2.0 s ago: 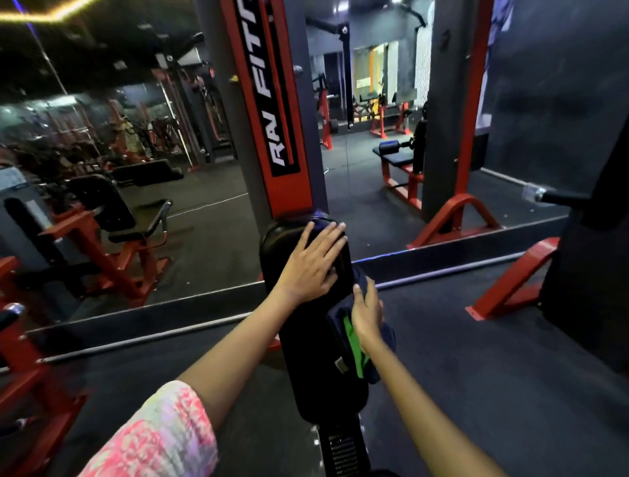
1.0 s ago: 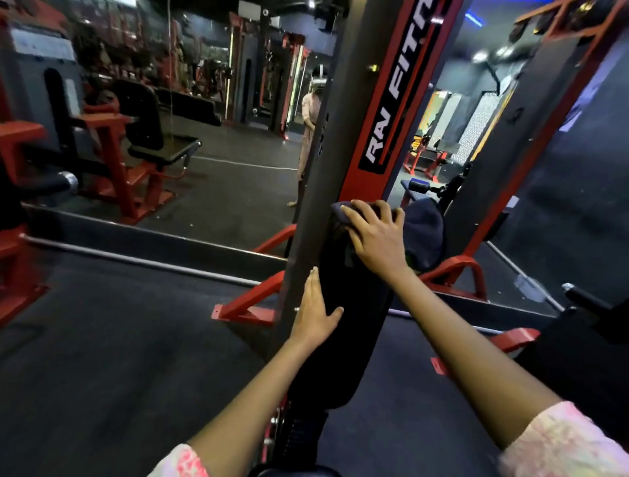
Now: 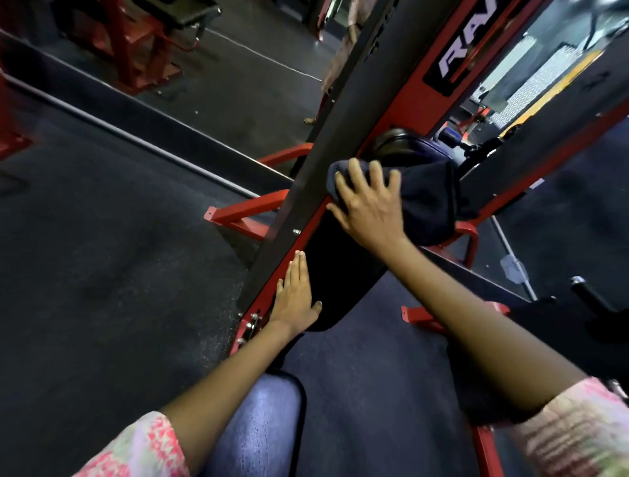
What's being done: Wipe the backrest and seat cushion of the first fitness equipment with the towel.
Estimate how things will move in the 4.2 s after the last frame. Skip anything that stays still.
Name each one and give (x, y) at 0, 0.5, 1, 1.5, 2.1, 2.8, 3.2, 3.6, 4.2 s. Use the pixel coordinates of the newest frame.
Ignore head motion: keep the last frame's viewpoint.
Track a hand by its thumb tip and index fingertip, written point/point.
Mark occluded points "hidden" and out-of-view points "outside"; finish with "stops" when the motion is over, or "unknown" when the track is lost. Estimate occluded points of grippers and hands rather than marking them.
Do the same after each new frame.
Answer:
dark blue towel with green lining: (405, 200) (364, 250) (351, 274) (330, 316) (337, 335) (363, 315) (338, 344) (305, 455) (286, 404)
left hand: (322, 300)/(298, 252) (303, 326)/(281, 279) (277, 328)/(276, 288) (255, 323)/(262, 289) (267, 330)/(277, 291) (287, 334)/(283, 287) (274, 339)/(279, 297) (240, 426)/(242, 383) (214, 406)/(224, 377)
right hand: (337, 198)/(346, 169) (313, 252)/(310, 231) (307, 266)/(303, 247) (293, 315)/(282, 300) (311, 327)/(299, 314) (339, 296)/(344, 281) (313, 327)/(310, 308) (281, 419)/(277, 394) (252, 383)/(255, 361)

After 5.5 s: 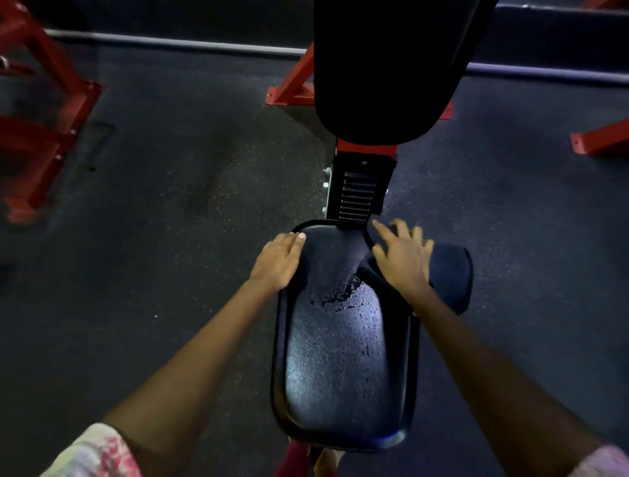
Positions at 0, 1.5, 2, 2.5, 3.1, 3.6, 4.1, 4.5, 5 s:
dark blue towel with green lining: (423, 272) (384, 345) (388, 392) (413, 423) (430, 415) (433, 368) (422, 359) (415, 395) (423, 404)
left hand: (299, 234)/(297, 235) (293, 241)/(291, 234) (304, 285)/(293, 265) (301, 339)/(286, 312) (306, 361)/(285, 336) (310, 364)/(282, 335) (304, 368)/(277, 340) (302, 367)/(281, 343) (349, 334)/(327, 304)
right hand: (379, 241)/(382, 215) (319, 379)/(298, 357) (317, 403)/(305, 369) (359, 415)/(344, 375) (386, 431)/(357, 399) (390, 373)/(361, 350) (371, 387)/(346, 362) (369, 435)/(344, 407) (388, 396)/(378, 359)

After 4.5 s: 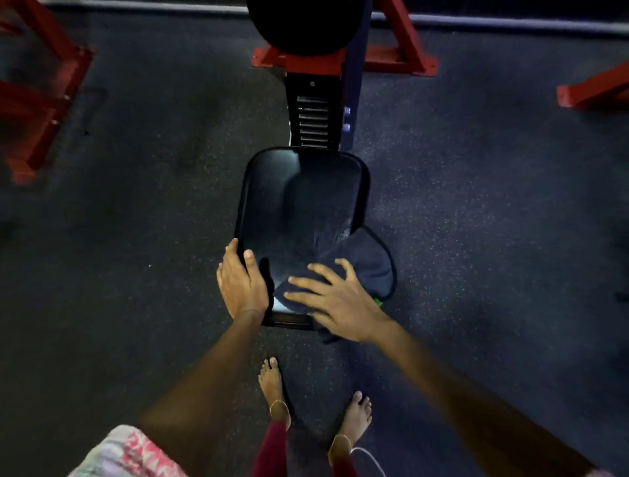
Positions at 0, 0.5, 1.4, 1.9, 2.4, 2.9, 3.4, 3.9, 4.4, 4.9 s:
dark blue towel with green lining: (346, 278) (354, 286) (370, 191) (350, 161) (312, 159) (364, 206) (323, 273) (327, 288) (313, 208) (318, 189)
left hand: (245, 251)/(234, 241) (288, 226)/(274, 209) (308, 220)/(277, 207) (309, 219)/(277, 207) (299, 225)/(274, 207) (295, 233)/(273, 204) (230, 250)/(232, 239) (192, 247)/(228, 243) (207, 241)/(216, 241) (253, 233)/(231, 234)
right hand: (304, 310)/(284, 288) (322, 278)/(317, 253) (330, 190)/(320, 169) (304, 163)/(296, 143) (273, 180)/(257, 159) (326, 194)/(329, 171) (273, 290)/(263, 259) (312, 340)/(272, 318) (260, 219)/(253, 195) (263, 202)/(263, 180)

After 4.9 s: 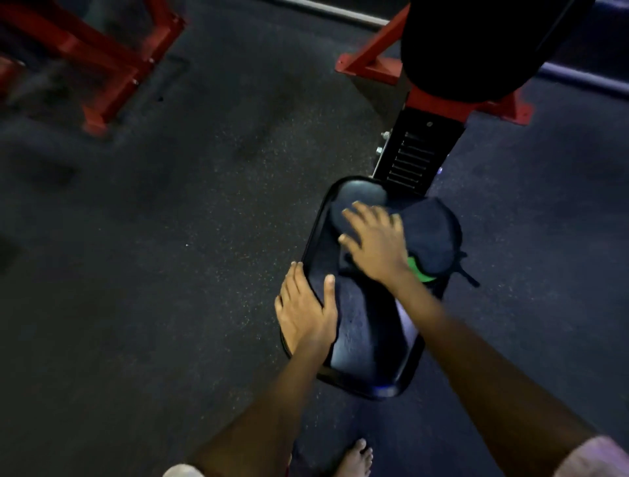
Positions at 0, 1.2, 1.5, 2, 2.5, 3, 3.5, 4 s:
dark blue towel with green lining: (405, 238) (456, 242) (439, 297) (379, 388) (389, 399) (414, 354) (433, 313) (441, 256)
left hand: (332, 276)/(299, 262) (343, 270)/(301, 256) (330, 270)/(301, 259) (319, 304)/(315, 271) (351, 310)/(332, 276) (393, 302)/(391, 267) (403, 308)/(390, 267) (404, 305)/(395, 266)
right hand: (341, 236)/(345, 210) (414, 214)/(427, 192) (399, 264)/(413, 240) (330, 394)/(326, 362) (394, 375)/(409, 354) (418, 328)/(431, 306) (434, 293)/(445, 273) (448, 235)/(459, 219)

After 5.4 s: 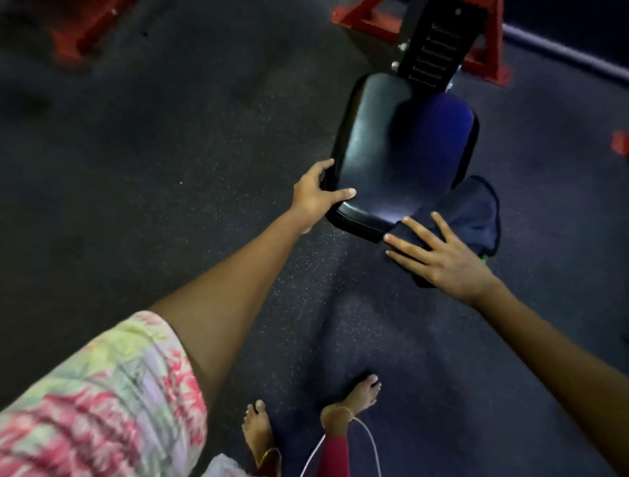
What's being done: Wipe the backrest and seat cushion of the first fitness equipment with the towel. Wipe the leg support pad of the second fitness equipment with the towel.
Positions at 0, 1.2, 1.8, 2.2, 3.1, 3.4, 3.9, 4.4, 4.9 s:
dark blue towel with green lining: (447, 231) (374, 151) (377, 107) (379, 93) (409, 115) (404, 166) (387, 187) outside hidden
left hand: (352, 191)/(330, 161) (303, 174)/(303, 187) (360, 139)/(330, 156) (369, 136)/(329, 142) (337, 132)/(327, 132) (356, 151)/(336, 150) (360, 160)/(351, 178) outside unknown
right hand: (417, 261)/(392, 242) (324, 165)/(322, 164) (336, 133)/(334, 133) (335, 121)/(337, 126) (359, 112)/(363, 88) (354, 160)/(354, 134) (361, 101)/(369, 119) outside unknown

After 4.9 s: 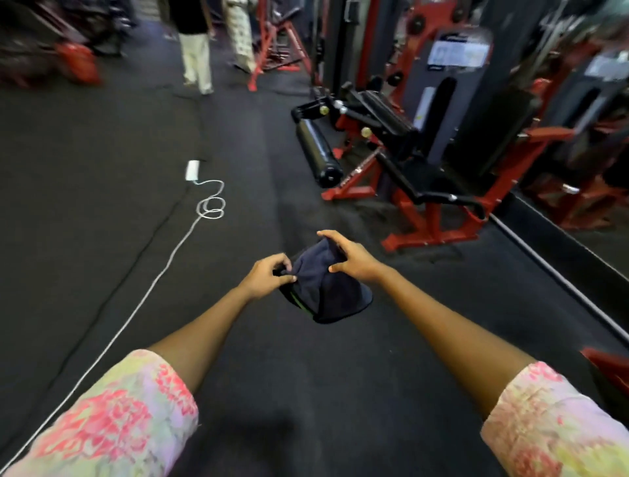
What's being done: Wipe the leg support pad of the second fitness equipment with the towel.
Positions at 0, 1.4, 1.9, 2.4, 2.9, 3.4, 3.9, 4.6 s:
dark blue towel with green lining: (324, 280) (232, 127) (248, 114) (280, 116) (295, 121) stops
left hand: (297, 284)/(292, 277) (212, 127)/(210, 121) (247, 96)/(244, 100) (283, 101)/(278, 105) (303, 115)/(296, 110) (312, 118)/(312, 125) stops
right hand: (337, 272)/(325, 238) (239, 123)/(239, 109) (254, 102)/(255, 103) (289, 107)/(290, 111) (308, 115)/(314, 117) (297, 114)/(309, 116) (295, 118)/(305, 121) (307, 114)/(315, 120)

